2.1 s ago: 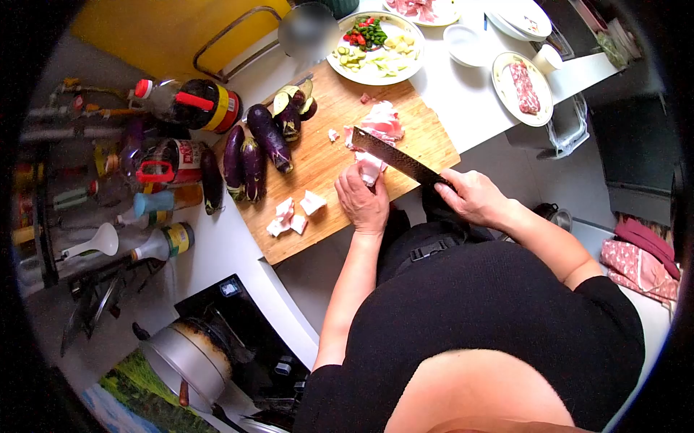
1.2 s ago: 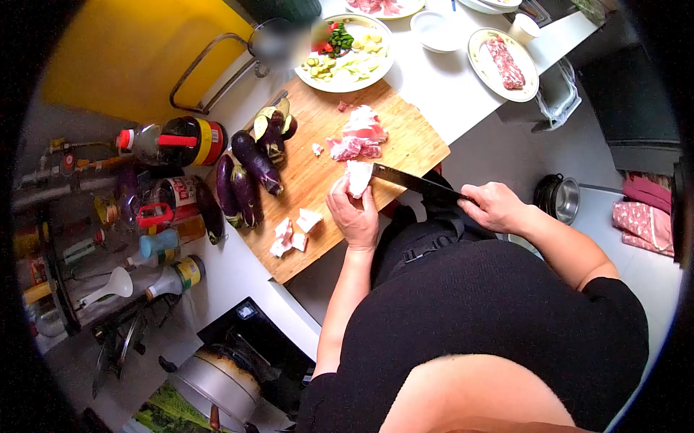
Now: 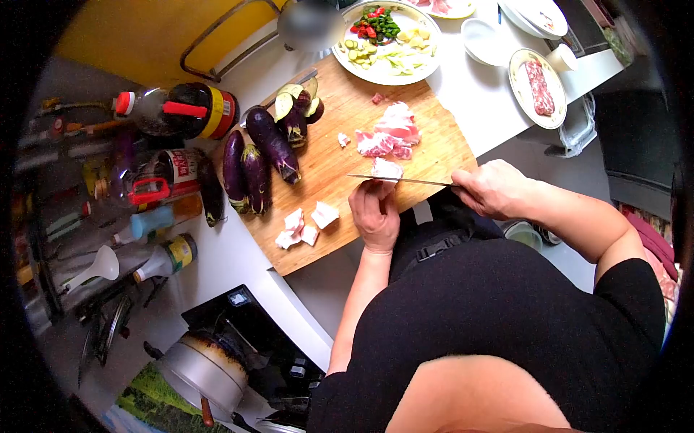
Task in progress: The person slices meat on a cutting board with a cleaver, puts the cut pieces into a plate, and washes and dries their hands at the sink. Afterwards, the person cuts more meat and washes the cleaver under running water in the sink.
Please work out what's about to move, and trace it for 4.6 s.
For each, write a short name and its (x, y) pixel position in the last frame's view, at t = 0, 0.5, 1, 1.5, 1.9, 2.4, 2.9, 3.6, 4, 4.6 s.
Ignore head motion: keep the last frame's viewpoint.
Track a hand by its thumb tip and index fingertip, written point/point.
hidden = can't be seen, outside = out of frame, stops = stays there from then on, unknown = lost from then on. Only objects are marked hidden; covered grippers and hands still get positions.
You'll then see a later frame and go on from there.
cleaver with black handle: (408, 180) (393, 179) (377, 153) (406, 156) (405, 160) (410, 162) (366, 156) (455, 139) (458, 128) (494, 88)
fatty pork chunk: (385, 173) (384, 173) (372, 193) (359, 193) (348, 193) stops
lean pork slices: hidden hidden hidden (393, 162) (392, 165) (391, 169) (392, 166) (395, 163) (402, 165) (429, 139)
left hand: (387, 194)/(384, 181) (385, 196)/(380, 190) (376, 197)/(367, 191) (396, 175)/(376, 167) (401, 177)/(392, 165) (399, 175)/(395, 169) (399, 181)/(390, 171) (406, 164)/(382, 154) (405, 165)/(391, 155) (444, 137)/(428, 124)
right hand: (460, 194)/(466, 185) (442, 196)/(450, 189) (412, 174)/(412, 171) (454, 172)/(458, 167) (454, 174)/(457, 166) (458, 178)/(465, 177) (411, 175)/(415, 165) (501, 162)/(501, 158) (503, 151)/(504, 149) (531, 123)/(528, 121)

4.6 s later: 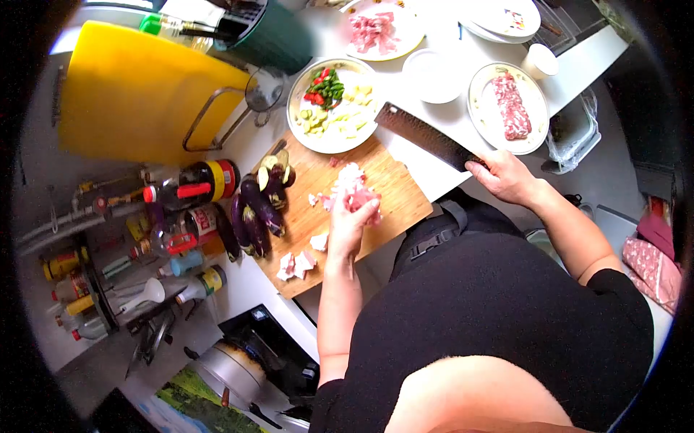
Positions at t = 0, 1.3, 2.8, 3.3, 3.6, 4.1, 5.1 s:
cleaver with black handle: (428, 139) (394, 173) (406, 191) (371, 199) (375, 190) (382, 201) (387, 211)
pile of sliced pork: (350, 182) (350, 188) (304, 191) (295, 220) (322, 220) (345, 223) (341, 220)
left hand: (377, 200)/(366, 187) (371, 199)/(327, 182) (304, 192)/(303, 183) (274, 226)/(298, 223) (302, 224)/(325, 219) (363, 230)/(332, 223) (334, 231)/(332, 224)
right hand: (473, 169)/(473, 165) (440, 183)/(446, 180) (455, 201)/(459, 197) (416, 204)/(423, 198) (421, 201)/(429, 197) (429, 209)/(437, 205) (430, 217)/(439, 211)

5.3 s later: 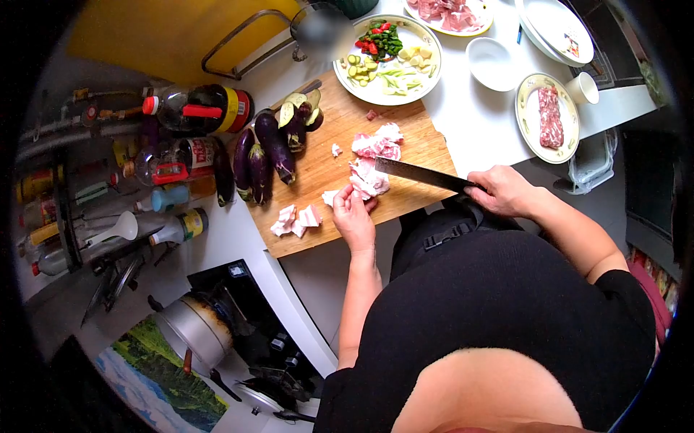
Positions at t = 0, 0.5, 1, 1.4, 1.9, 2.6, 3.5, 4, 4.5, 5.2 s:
cleaver with black handle: (423, 175) (425, 175) (427, 176) (429, 173) (419, 170) (417, 166) (393, 170) (374, 170) (430, 177) (422, 171)
left hand: (353, 190)/(353, 185) (363, 191)/(352, 188) (356, 198)/(342, 190) (379, 185)/(363, 171) (374, 193)/(368, 175) (366, 192)/(365, 180) (364, 195)/(365, 181) (364, 194)/(366, 184) (376, 189)/(361, 174) (377, 176)/(366, 163)
right hand: (470, 192)/(479, 190) (471, 191)/(480, 187) (474, 192)/(480, 190) (476, 192)/(481, 188) (468, 186)/(473, 182) (464, 184)/(471, 179) (440, 177)/(450, 172) (415, 180)/(424, 174) (476, 192)/(482, 186) (462, 190)/(470, 188)

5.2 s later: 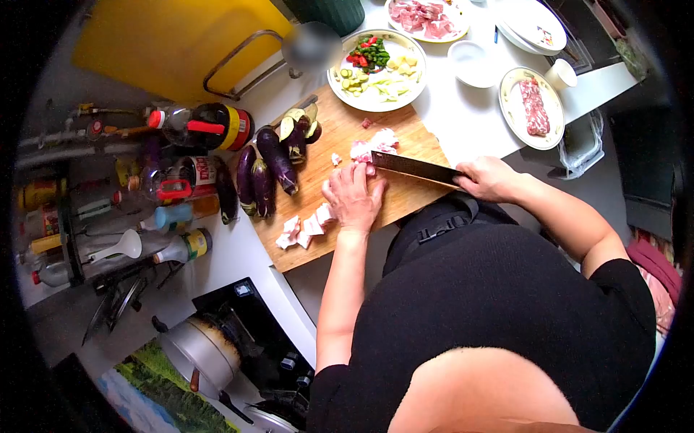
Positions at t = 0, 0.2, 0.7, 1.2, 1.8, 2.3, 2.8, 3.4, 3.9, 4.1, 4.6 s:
cleaver with black handle: (419, 169) (422, 165) (424, 158) (418, 176) (417, 178) (401, 180) (395, 180) (428, 177) (405, 188) (395, 189) (490, 106)
pile of sliced pork: (362, 169) (348, 167) (348, 181) stops
small lean pork strip: hidden hidden (328, 172) (382, 182) (380, 185) (376, 188) (378, 195) (379, 203) (378, 200) (391, 206) (420, 113)
left hand: (377, 179)/(366, 167) (364, 171)/(356, 163) (337, 167)/(334, 165) (381, 183)/(388, 186) (381, 187)/(389, 189) (378, 196)/(378, 187) (375, 190)/(377, 186) (377, 204)/(384, 204) (378, 200)/(383, 202) (389, 206)/(393, 206) (420, 114)/(423, 112)
right hand: (459, 182)/(466, 180) (463, 181)/(471, 179) (467, 177)/(472, 175) (465, 186)/(468, 180) (466, 180)/(469, 171) (447, 178)/(451, 172) (439, 183)/(445, 178) (476, 182)/(480, 177) (452, 189)/(457, 185) (443, 188)/(448, 182) (514, 150)/(510, 138)

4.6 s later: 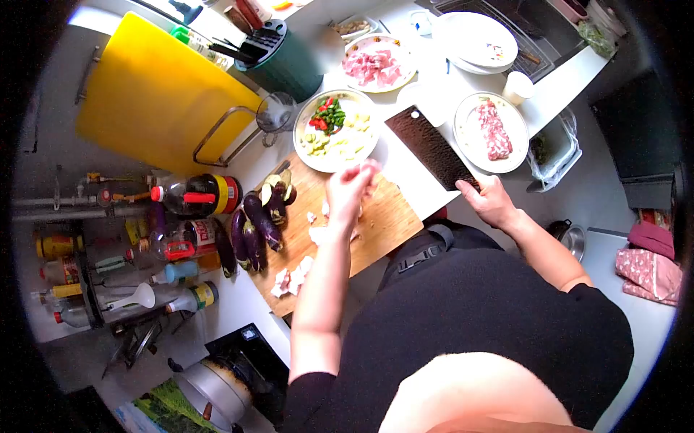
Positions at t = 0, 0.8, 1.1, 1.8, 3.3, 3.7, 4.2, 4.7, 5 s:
cleaver with black handle: (433, 149) (405, 164) (398, 175) (402, 185) (353, 195) (342, 225) (325, 221) (341, 207) (345, 202)
pile of sliced pork: (319, 233) (329, 229) (334, 227) (325, 212) (304, 259) (301, 262) (299, 267) (292, 268) (313, 256)
left hand: (369, 171)/(373, 168) (336, 231)/(330, 224) (338, 227)/(328, 220) (314, 197)/(321, 198) (296, 252)/(291, 245) (292, 258)/(285, 250) (287, 266)/(286, 256) (278, 275)/(291, 264) (295, 262)/(298, 254)
right hand: (461, 187)/(457, 175) (445, 185)/(448, 185) (439, 197)/(441, 197) (440, 209)/(442, 206) (391, 216)/(398, 209) (375, 239)/(380, 231) (369, 238)/(364, 222) (379, 225)/(369, 204) (383, 222)/(375, 201)

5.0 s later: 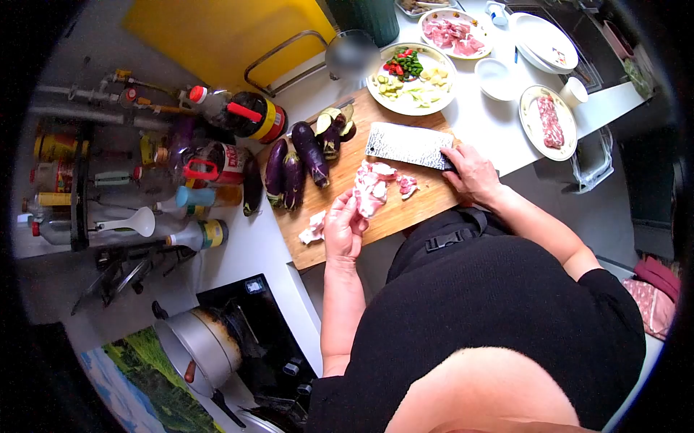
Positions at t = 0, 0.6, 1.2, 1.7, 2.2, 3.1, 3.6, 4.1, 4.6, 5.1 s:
cleaver with black handle: (414, 146) (443, 141) (476, 170) (433, 169) (415, 172) (409, 156) (419, 143) (433, 148) stops
fatty pork chunk: hidden (353, 209) (353, 209) (353, 209) (361, 201) (377, 199) (380, 202) hidden hidden hidden
pile of sliced pork: (369, 196) (369, 175) (378, 173) stops
bunch of white pork fat pieces: (313, 228) (313, 228) (313, 228) (328, 223) (341, 198) (360, 195) stops
left hand: (350, 196)/(354, 189) (415, 156)/(410, 150) (403, 187)/(397, 178) (337, 226)/(316, 217) (351, 199)/(323, 201) (383, 208)/(335, 193) (295, 253)/(327, 221) (387, 252)/(415, 226) (505, 162)/(514, 183) (540, 163)/(542, 180)
right hand: (450, 175)/(446, 151) (484, 174)/(482, 160) (518, 173)/(520, 172) (473, 191)/(473, 185) (455, 202)/(456, 196) (446, 189)/(445, 174) (452, 175)/(448, 157) (517, 170)/(513, 153) (579, 185)/(580, 175) unknown

